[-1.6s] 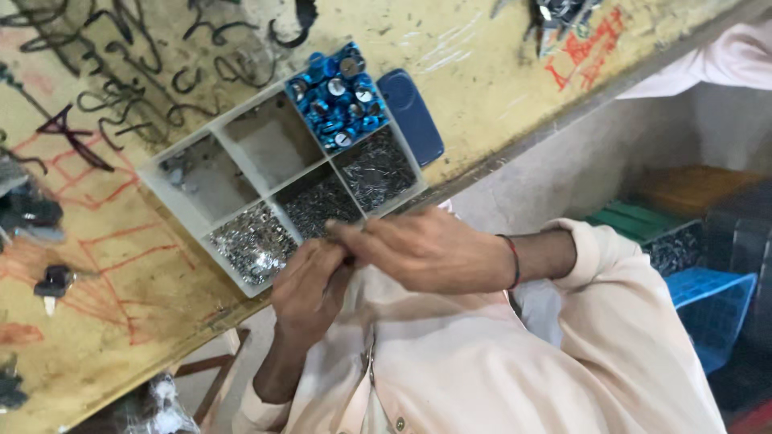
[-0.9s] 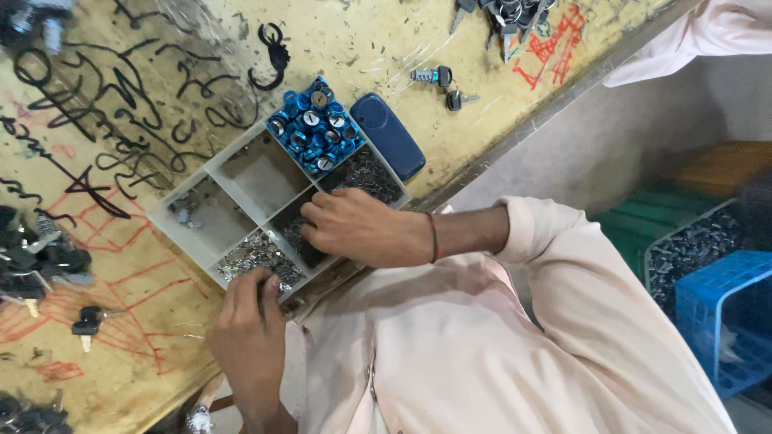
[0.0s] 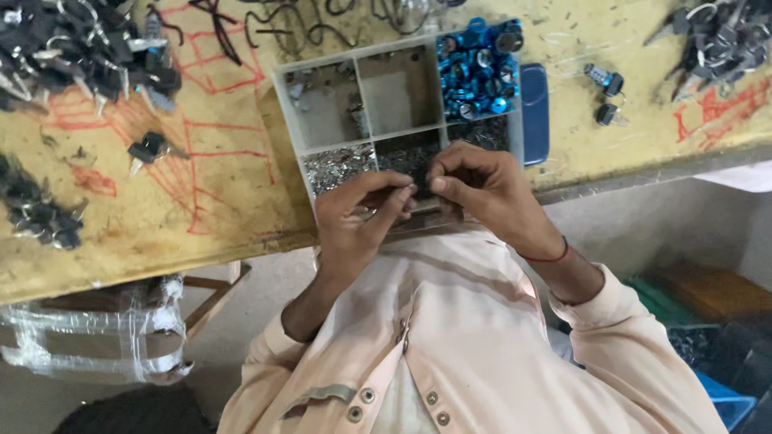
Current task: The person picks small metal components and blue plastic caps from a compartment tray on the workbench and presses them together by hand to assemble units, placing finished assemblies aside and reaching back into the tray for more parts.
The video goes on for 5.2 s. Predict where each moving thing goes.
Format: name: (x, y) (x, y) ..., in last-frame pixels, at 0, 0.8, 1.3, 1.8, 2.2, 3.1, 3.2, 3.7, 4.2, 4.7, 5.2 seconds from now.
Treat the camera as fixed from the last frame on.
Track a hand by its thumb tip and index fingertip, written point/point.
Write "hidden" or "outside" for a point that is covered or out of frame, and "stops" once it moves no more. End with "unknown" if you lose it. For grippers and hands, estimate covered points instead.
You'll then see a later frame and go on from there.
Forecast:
grey metal lock cylinder: (297, 90) (297, 90) (297, 90) (297, 90) (297, 90) (297, 90) (297, 90) (343, 82) (391, 73) (439, 204) (424, 213)
small metal shutter piece with spring: (419, 189) (418, 192) (417, 199) (425, 206) (432, 202) (427, 210) (432, 209) (426, 206) (428, 212) (425, 226) (423, 217)
left hand: (401, 194)/(403, 182) (413, 198)/(414, 188) (413, 203)/(411, 192) (421, 211)/(419, 200) (419, 205)/(429, 196) (423, 217)/(427, 207) (424, 221)/(428, 208) (420, 213)/(422, 208) (420, 219)/(423, 210) (420, 230)/(424, 225) (420, 219)/(416, 214)
right hand: (436, 183)/(436, 187) (427, 191)/(431, 167) (498, 162)/(503, 152) (498, 168)/(501, 159) (434, 210)/(444, 203) (446, 215)/(433, 211) (444, 220)/(441, 209) (336, 81)/(307, 65) (411, 86)/(422, 66) (448, 211)/(436, 191) (460, 214)/(430, 203)

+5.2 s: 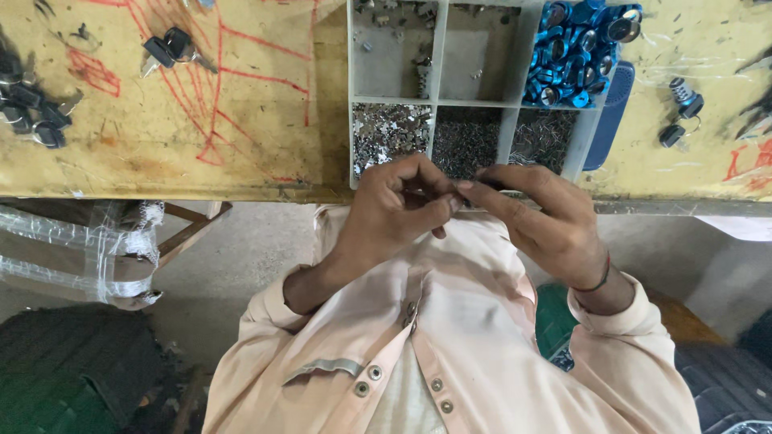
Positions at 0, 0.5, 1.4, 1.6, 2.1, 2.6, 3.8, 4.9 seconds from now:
black keys on ring with blue-capped lock core: (685, 110) (685, 110) (685, 110) (685, 110) (690, 110) (689, 115) (689, 115) (450, 163)
grey metal lock cylinder: (462, 195) (467, 194) (477, 237) (472, 177) (466, 179) (472, 174) (479, 222) hidden
blue lock cap: hidden hidden hidden hidden hidden (558, 90) (514, 177) (462, 190)
left hand: (453, 200)/(449, 194) (455, 204)/(457, 187) (461, 250)/(478, 243) (458, 198)/(468, 187) (448, 192)/(461, 182) (457, 186)/(465, 179) (462, 231)/(482, 209) (454, 196)/(452, 177)
right hand: (495, 204)/(473, 187) (473, 190)/(475, 163) (555, 128)/(550, 115) (756, 58)/(763, 57) (662, 108)/(689, 91) (568, 94)/(579, 89) (483, 226)/(494, 173) (464, 212)/(481, 174)

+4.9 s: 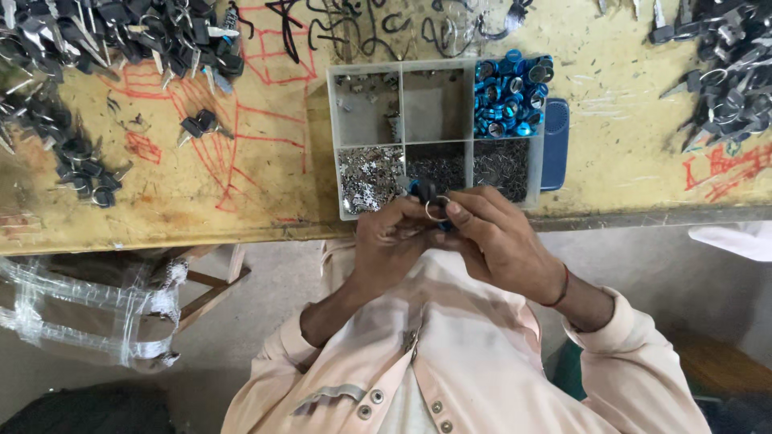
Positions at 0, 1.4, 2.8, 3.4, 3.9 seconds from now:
left hand: (441, 232)/(437, 215) (385, 201)/(379, 192) (437, 217)/(437, 207) (440, 224)/(444, 221) (441, 222)/(441, 215)
right hand: (450, 244)/(454, 206) (430, 197)/(438, 185) (460, 215)/(463, 205) (489, 235)/(498, 219) (479, 291)/(474, 291)

